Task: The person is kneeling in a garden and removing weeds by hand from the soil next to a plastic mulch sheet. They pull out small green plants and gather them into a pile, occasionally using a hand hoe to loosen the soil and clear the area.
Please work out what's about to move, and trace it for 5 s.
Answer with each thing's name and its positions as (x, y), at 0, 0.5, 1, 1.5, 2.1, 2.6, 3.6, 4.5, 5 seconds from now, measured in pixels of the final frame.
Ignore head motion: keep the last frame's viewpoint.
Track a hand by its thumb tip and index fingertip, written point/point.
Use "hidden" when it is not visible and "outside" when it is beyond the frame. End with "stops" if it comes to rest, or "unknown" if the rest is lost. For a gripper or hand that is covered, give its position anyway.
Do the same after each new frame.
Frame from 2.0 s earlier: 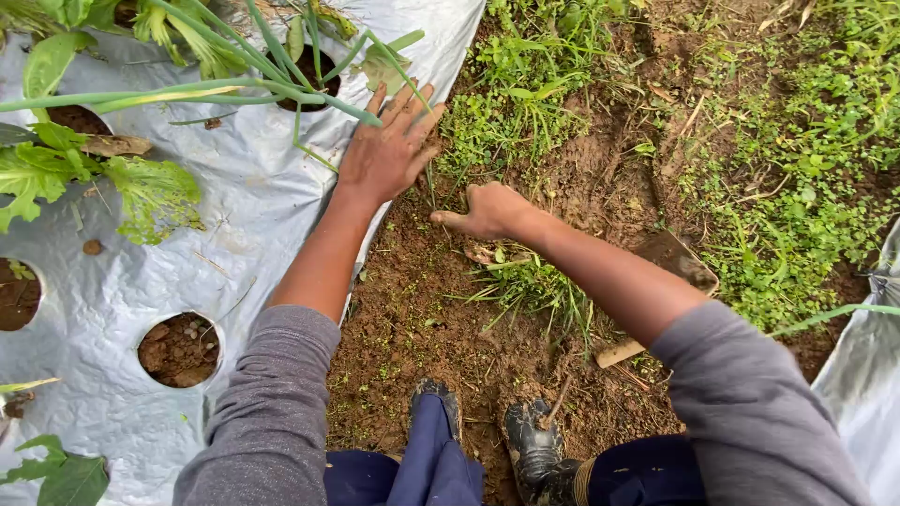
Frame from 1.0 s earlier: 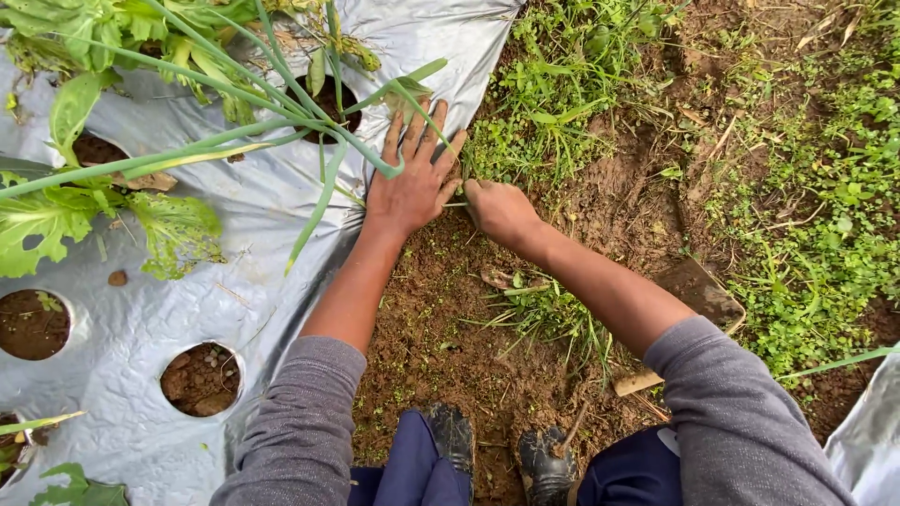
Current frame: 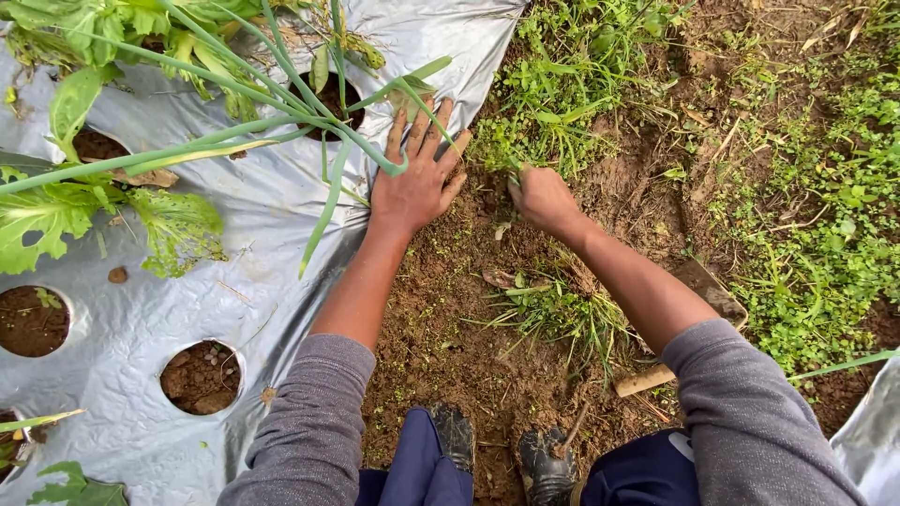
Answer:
small tuft of green weeds: (512, 171) (522, 234) (513, 175) (551, 261) (536, 286) hidden hidden hidden hidden
right hand: (509, 191)/(519, 199) (519, 244)/(537, 258) (510, 190)/(520, 201) (540, 264)/(567, 274) (549, 287)/(539, 260) (499, 226)/(504, 236) (492, 204)/(496, 191) (485, 212)/(487, 207) (479, 240)/(483, 222)

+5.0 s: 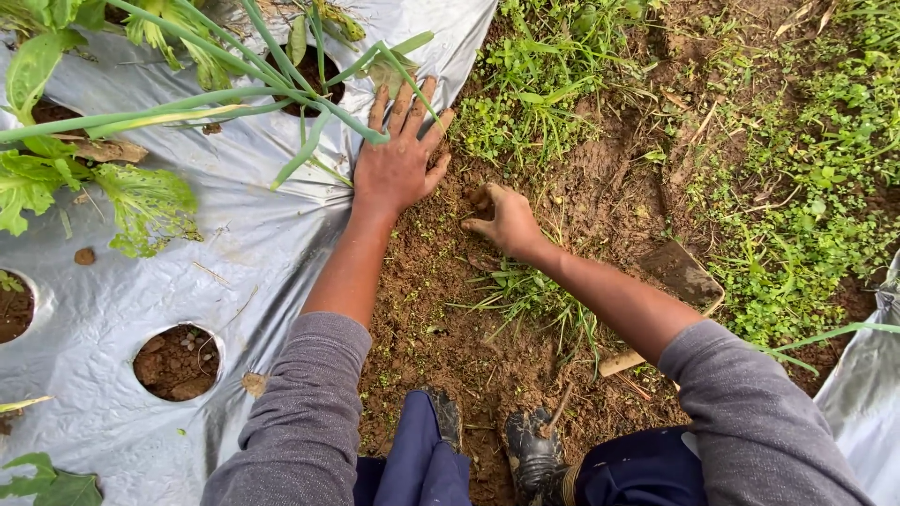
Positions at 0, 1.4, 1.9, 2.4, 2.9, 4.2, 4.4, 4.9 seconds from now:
handful of leafy weeds: hidden (475, 128) (475, 128) (475, 128) (475, 128) (475, 165) (477, 161) (466, 167)
left hand: (452, 157)/(456, 104) (450, 158)/(455, 108) (449, 156)/(455, 109) (453, 157)/(456, 106) (470, 159)/(455, 88) (465, 142)/(463, 82) (459, 133)/(463, 77) (460, 133)/(463, 80)
right hand: (465, 224)/(469, 206) (435, 221)/(433, 216) (407, 242)/(404, 218) (470, 235)/(468, 234) (572, 274)/(552, 275) (470, 193)/(485, 205) (480, 182)/(487, 195) (468, 189)/(473, 193)

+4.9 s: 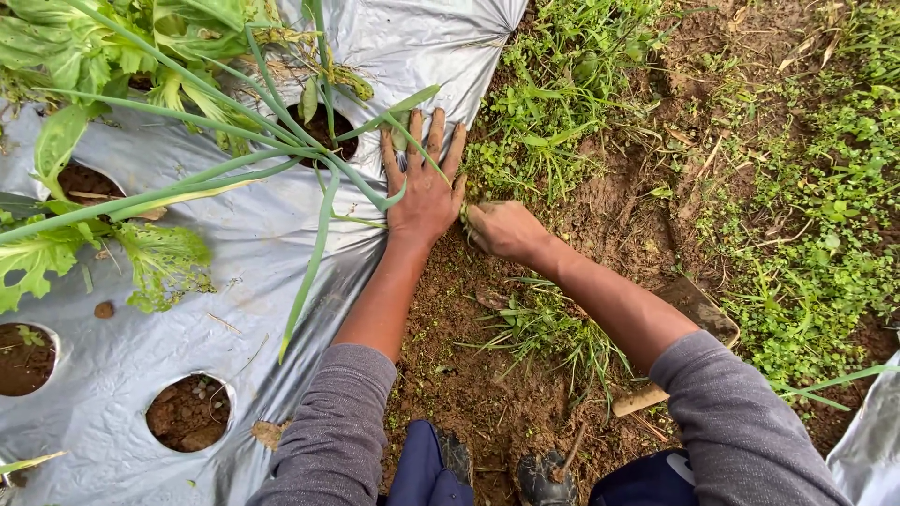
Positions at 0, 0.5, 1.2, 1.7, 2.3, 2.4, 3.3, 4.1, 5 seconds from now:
handful of leafy weeds: (471, 205) (487, 170) (483, 160) (493, 149) (504, 169) (496, 157) (515, 143) (494, 144) (519, 216)
right hand: (474, 226)/(478, 229) (487, 189)/(497, 180) (481, 177)/(488, 186) (493, 163)/(497, 141) (513, 181)/(514, 176) (499, 172)/(502, 160) (509, 151)/(507, 142) (490, 152)/(484, 142) (513, 209)/(509, 203)

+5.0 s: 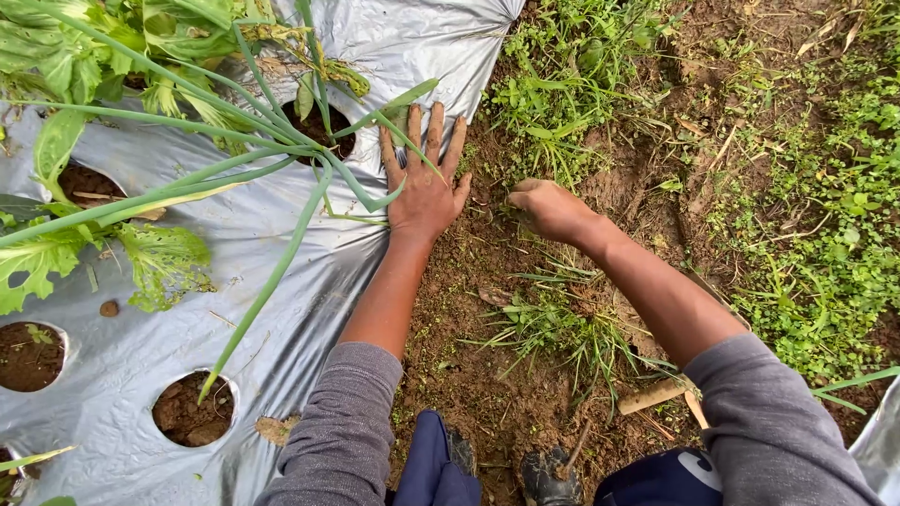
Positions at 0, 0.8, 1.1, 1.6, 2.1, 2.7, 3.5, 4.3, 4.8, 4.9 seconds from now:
handful of leafy weeds: (522, 211) (558, 173) (508, 190) (562, 167) (545, 181) (554, 277) (562, 297) (562, 297) (562, 297) hidden
left hand: (469, 173)/(468, 120) (471, 173)/(468, 122) (471, 172)/(468, 120) (471, 172)/(469, 120) (470, 172)/(467, 118) (472, 173)/(469, 118) (501, 232)/(496, 222) (555, 255)/(540, 239) (510, 171)/(511, 93) (504, 170)/(509, 92)
right hand: (516, 203)/(512, 197) (558, 181)/(560, 174) (505, 204)/(499, 181) (553, 176)/(562, 162) (539, 193)/(539, 181) (560, 295)/(552, 279) (612, 347)/(612, 340) (703, 318)/(696, 306) (554, 218)/(555, 206) (524, 196)/(533, 165)

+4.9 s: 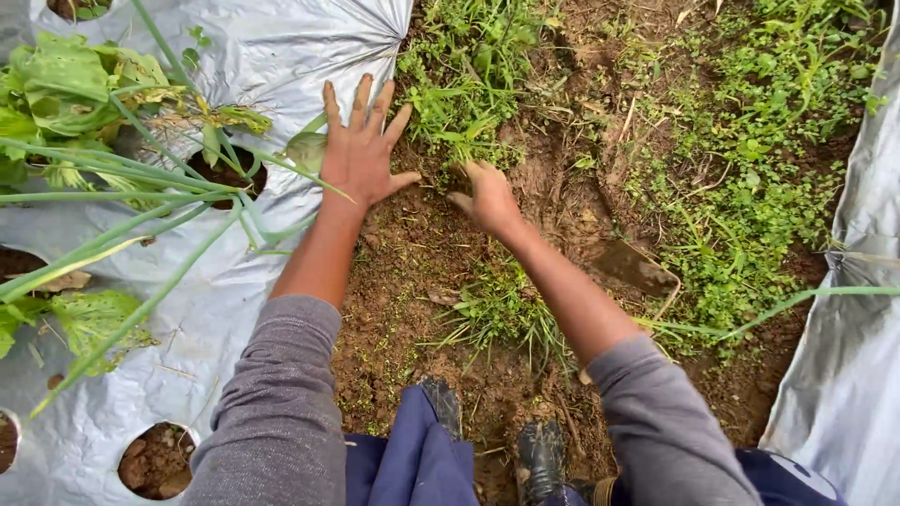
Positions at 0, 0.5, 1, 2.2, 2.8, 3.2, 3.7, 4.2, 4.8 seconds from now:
small clump of muddy weeds: (464, 166) (443, 176) (452, 192) (459, 189) (493, 219) (490, 209) (446, 168) (447, 163) (451, 152)
right hand: (449, 198)/(452, 167) (437, 191)/(439, 186) (443, 202)/(447, 203) (471, 189)/(467, 199) (505, 234)/(496, 254) (470, 220)/(483, 209) (439, 180)/(443, 171) (434, 180)/(450, 171) (437, 160)/(462, 155)

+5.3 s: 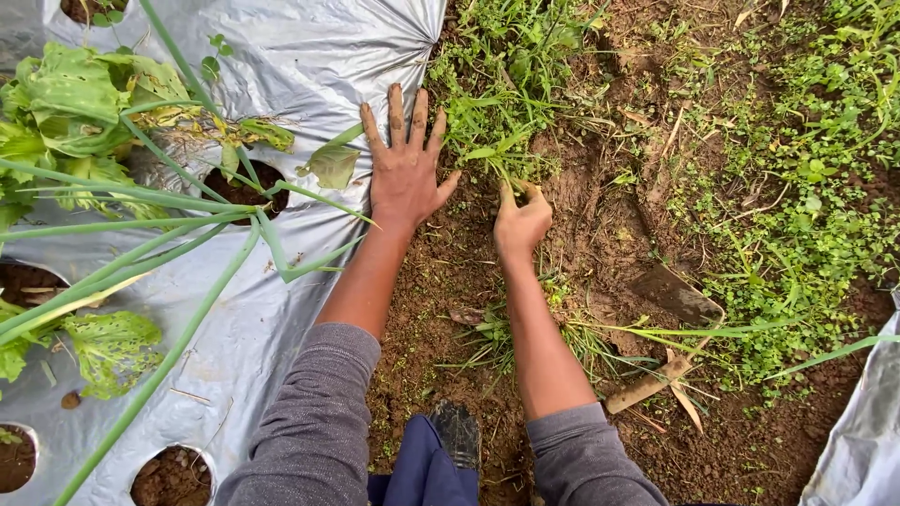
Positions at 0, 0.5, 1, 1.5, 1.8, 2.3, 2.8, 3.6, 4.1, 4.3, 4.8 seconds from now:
small clump of muddy weeds: (517, 191) (485, 175) (527, 194) (521, 226) (524, 198) (556, 198) (541, 198) (532, 221) (526, 176) (532, 203) (541, 187)
right hand: (504, 185)/(513, 179) (473, 177)/(484, 179) (505, 192)/(534, 177) (514, 232)/(518, 220) (510, 210)/(515, 192) (546, 203)/(550, 189) (527, 199)/(530, 192) (519, 234)/(525, 223) (514, 177)/(518, 168) (515, 218)/(519, 209) (527, 190)/(542, 183)

